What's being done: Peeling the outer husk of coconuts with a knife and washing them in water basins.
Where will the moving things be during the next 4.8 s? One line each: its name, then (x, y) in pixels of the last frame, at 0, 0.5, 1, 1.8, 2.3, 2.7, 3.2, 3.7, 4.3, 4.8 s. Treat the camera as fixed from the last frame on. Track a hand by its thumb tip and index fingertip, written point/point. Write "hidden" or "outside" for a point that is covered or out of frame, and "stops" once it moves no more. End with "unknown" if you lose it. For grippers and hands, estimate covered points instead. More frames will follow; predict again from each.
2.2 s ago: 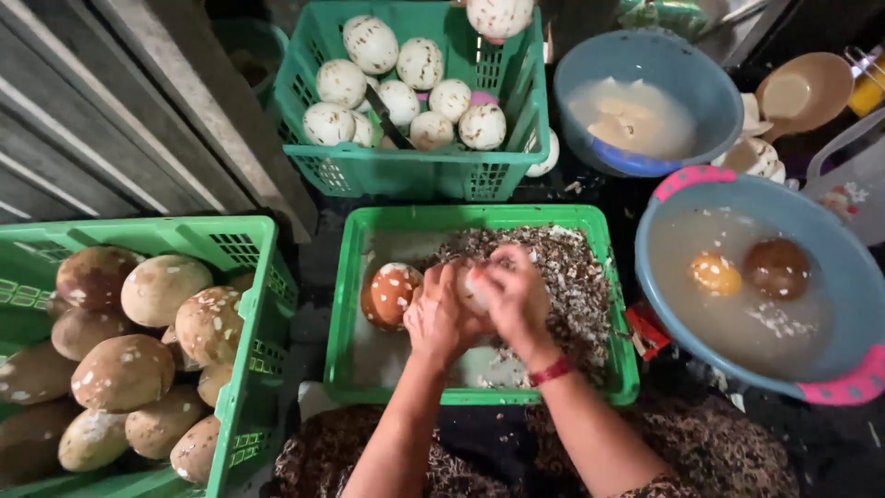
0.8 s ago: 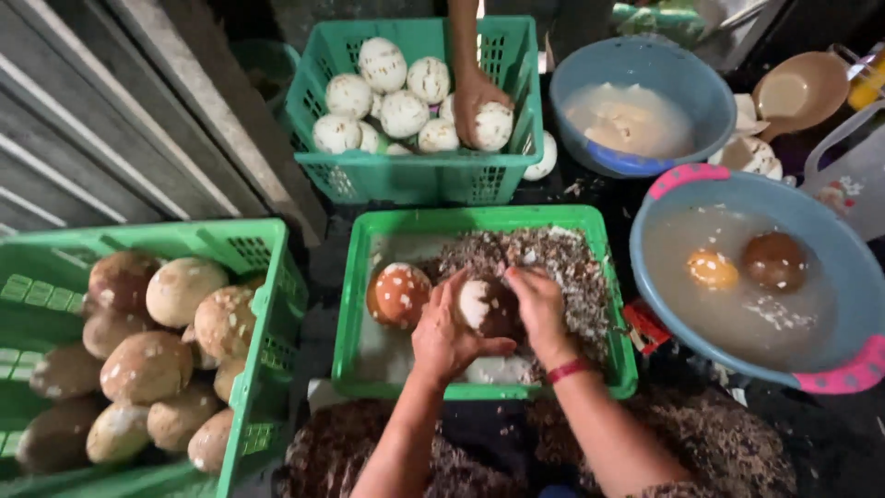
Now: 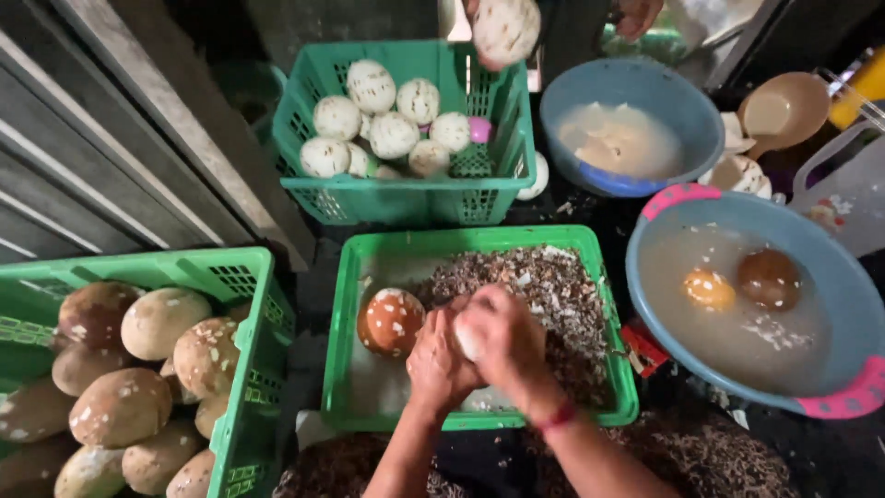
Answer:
partly peeled coconut: (473, 335) (478, 325) (479, 328) (468, 331) (473, 316) (469, 324) (458, 332) (465, 319) (472, 322) (479, 335)
small dark peeling knife: (495, 285) (490, 286) (479, 278) (485, 279) (478, 261) (464, 268) (433, 296) hidden hidden hidden
left hand: (490, 368)/(454, 310) (502, 376)/(465, 298) (503, 367)/(466, 297) (507, 352)/(443, 313) (490, 357)/(463, 294) (500, 365)/(460, 294) (478, 345)/(450, 300) (499, 357)/(448, 295) (502, 372)/(457, 296) (495, 382)/(467, 299)
right hand: (460, 312)/(463, 314) (487, 301)/(486, 301) (479, 295)/(480, 303) (478, 285)/(476, 287) (476, 282)/(470, 288) (466, 285)/(464, 292) (451, 303)/(454, 303) (469, 321)/(469, 324) (478, 289)/(474, 301) (502, 310)/(495, 310)

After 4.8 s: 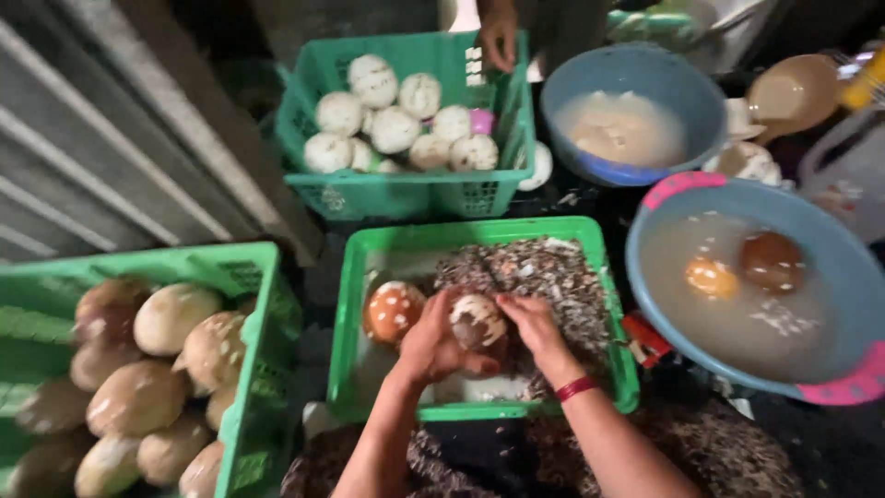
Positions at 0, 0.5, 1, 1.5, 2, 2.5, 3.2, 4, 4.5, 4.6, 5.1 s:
partly peeled coconut: (476, 324) (465, 357) (468, 354) (451, 331) (471, 337) (474, 341) (484, 338) (478, 328) (491, 341) (483, 332) (480, 343)
small dark peeling knife: hidden (503, 266) (478, 289) (435, 325) (445, 310) (454, 296) (492, 275) (492, 270) (492, 268) (496, 291) (487, 282)
left hand: (492, 369)/(463, 289) (475, 377)/(395, 329) (503, 378)/(447, 319) (480, 352)/(462, 309) (488, 362)/(460, 313) (484, 371)/(456, 314) (507, 355)/(470, 302) (497, 347)/(472, 325) (509, 369)/(489, 295) (495, 372)/(471, 293) (489, 359)/(467, 302)
right hand: (499, 299)/(492, 300) (503, 290)/(496, 285) (478, 303)/(471, 302) (459, 332)/(455, 316) (460, 299)/(466, 302) (462, 309)/(464, 309) (490, 298)/(490, 307) (474, 320)/(472, 299) (496, 289)/(493, 289) (506, 302)/(499, 299) (480, 299)/(479, 307)

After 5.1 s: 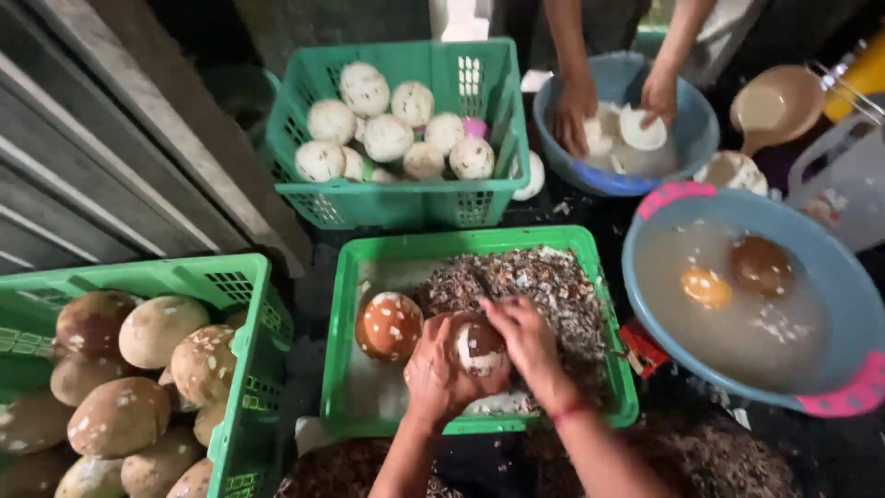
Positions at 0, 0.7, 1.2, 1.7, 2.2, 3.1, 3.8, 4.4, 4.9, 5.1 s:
partly peeled coconut: (477, 350) (488, 341) (476, 332) (462, 329) (479, 324) (475, 326) (477, 344) (476, 320) (469, 317) (477, 328)
small dark peeling knife: (484, 288) (483, 285) (483, 283) (474, 276) (466, 269) (489, 272) (481, 274) (475, 276) (478, 291) (477, 274)
left hand: (486, 366)/(464, 308) (503, 383)/(493, 306) (496, 363)/(471, 301) (483, 343)/(467, 293) (492, 365)/(467, 290) (500, 357)/(465, 295) (489, 366)/(471, 303) (487, 354)/(464, 288) (460, 329)/(461, 286) (491, 359)/(473, 288)
right hand: (477, 305)/(476, 313) (495, 291)/(481, 295) (482, 303)/(478, 308) (463, 329)/(461, 312) (476, 292)/(477, 299) (484, 298)/(483, 307) (475, 299)/(476, 304) (479, 276)/(477, 286) (492, 314)/(490, 304) (476, 289)/(472, 285)

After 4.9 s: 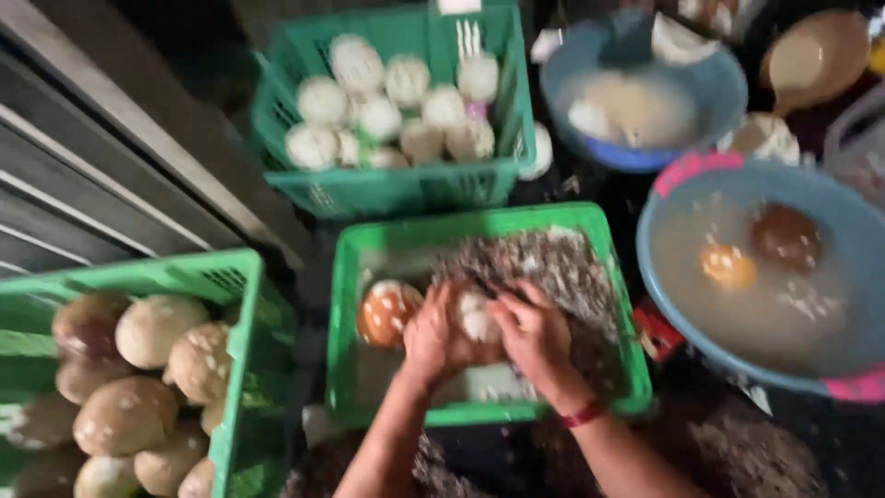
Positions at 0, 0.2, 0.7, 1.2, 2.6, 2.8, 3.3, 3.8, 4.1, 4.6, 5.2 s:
partly peeled coconut: (474, 318) (484, 329) (482, 324) (487, 329) (484, 337) (486, 332) (484, 328) (473, 334) (491, 324) stops
small dark peeling knife: (484, 288) (481, 271) (492, 271) (503, 270) (512, 272) (517, 265) (499, 269) (452, 305) (496, 261) (483, 273) (487, 267)
left hand: (465, 331)/(465, 285) (499, 361)/(478, 287) (498, 358)/(476, 291) (514, 368)/(474, 285) (505, 376)/(477, 306) (503, 375)/(478, 299) (507, 364)/(479, 288) (509, 354)/(486, 291) (502, 372)/(488, 290) (500, 361)/(478, 296) (497, 339)/(472, 288)
right hand: (499, 312)/(497, 301) (481, 288)/(477, 283) (471, 290)/(476, 287) (505, 285)/(498, 282) (518, 282)/(501, 281) (516, 279)/(504, 275) (495, 287)/(488, 284) (476, 310)/(476, 302) (500, 273)/(492, 274) (483, 289)/(484, 288) (511, 291)/(505, 286)

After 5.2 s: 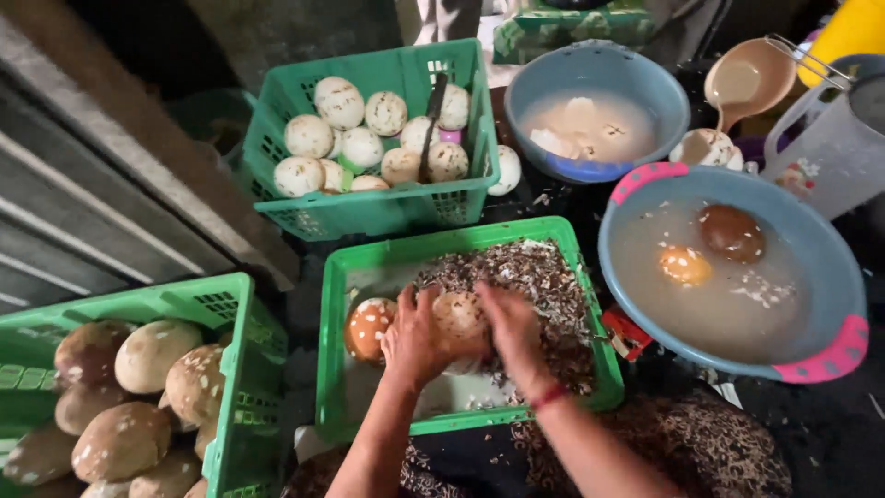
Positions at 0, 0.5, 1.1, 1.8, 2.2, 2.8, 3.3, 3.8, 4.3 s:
partly peeled coconut: (459, 322) (455, 319) (446, 332) (442, 341) (448, 331) (462, 324) (643, 239) (652, 258) (675, 241)
small dark peeling knife: (457, 277) (460, 272) (443, 287) (418, 308) (476, 275) hidden hidden hidden hidden
left hand: (466, 341)/(442, 295) (474, 363)/(451, 301) (477, 353)/(446, 292) (471, 365)/(441, 302) (481, 362)/(428, 297) (491, 353)/(438, 287) (652, 289)/(685, 238) (679, 260)/(648, 226) (698, 252)/(657, 208)
right hand: (477, 295)/(472, 292) (458, 289)/(459, 293) (448, 321)/(446, 308) (438, 308)/(439, 312) (472, 291)/(469, 289) (561, 279)/(560, 280) (660, 306)/(652, 306) (655, 320)/(650, 312) (682, 303)/(672, 291)

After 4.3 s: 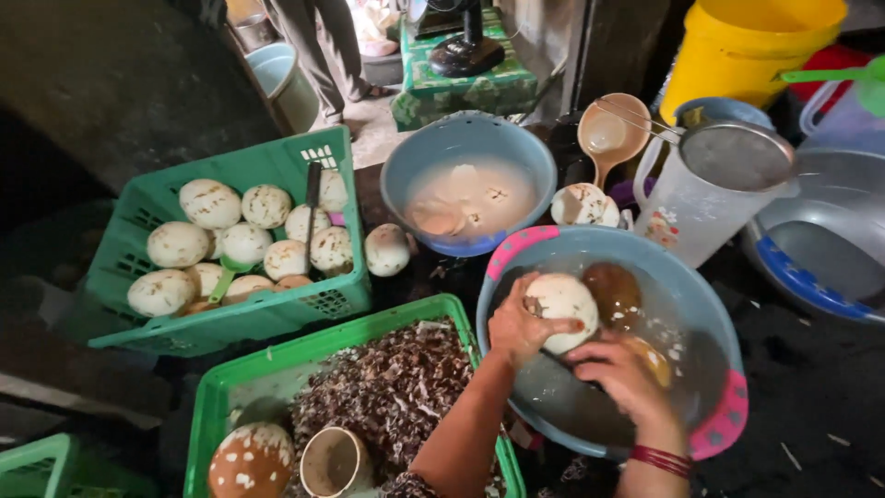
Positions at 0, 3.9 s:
right hand: (580, 375)/(570, 362) (531, 374)/(535, 355)

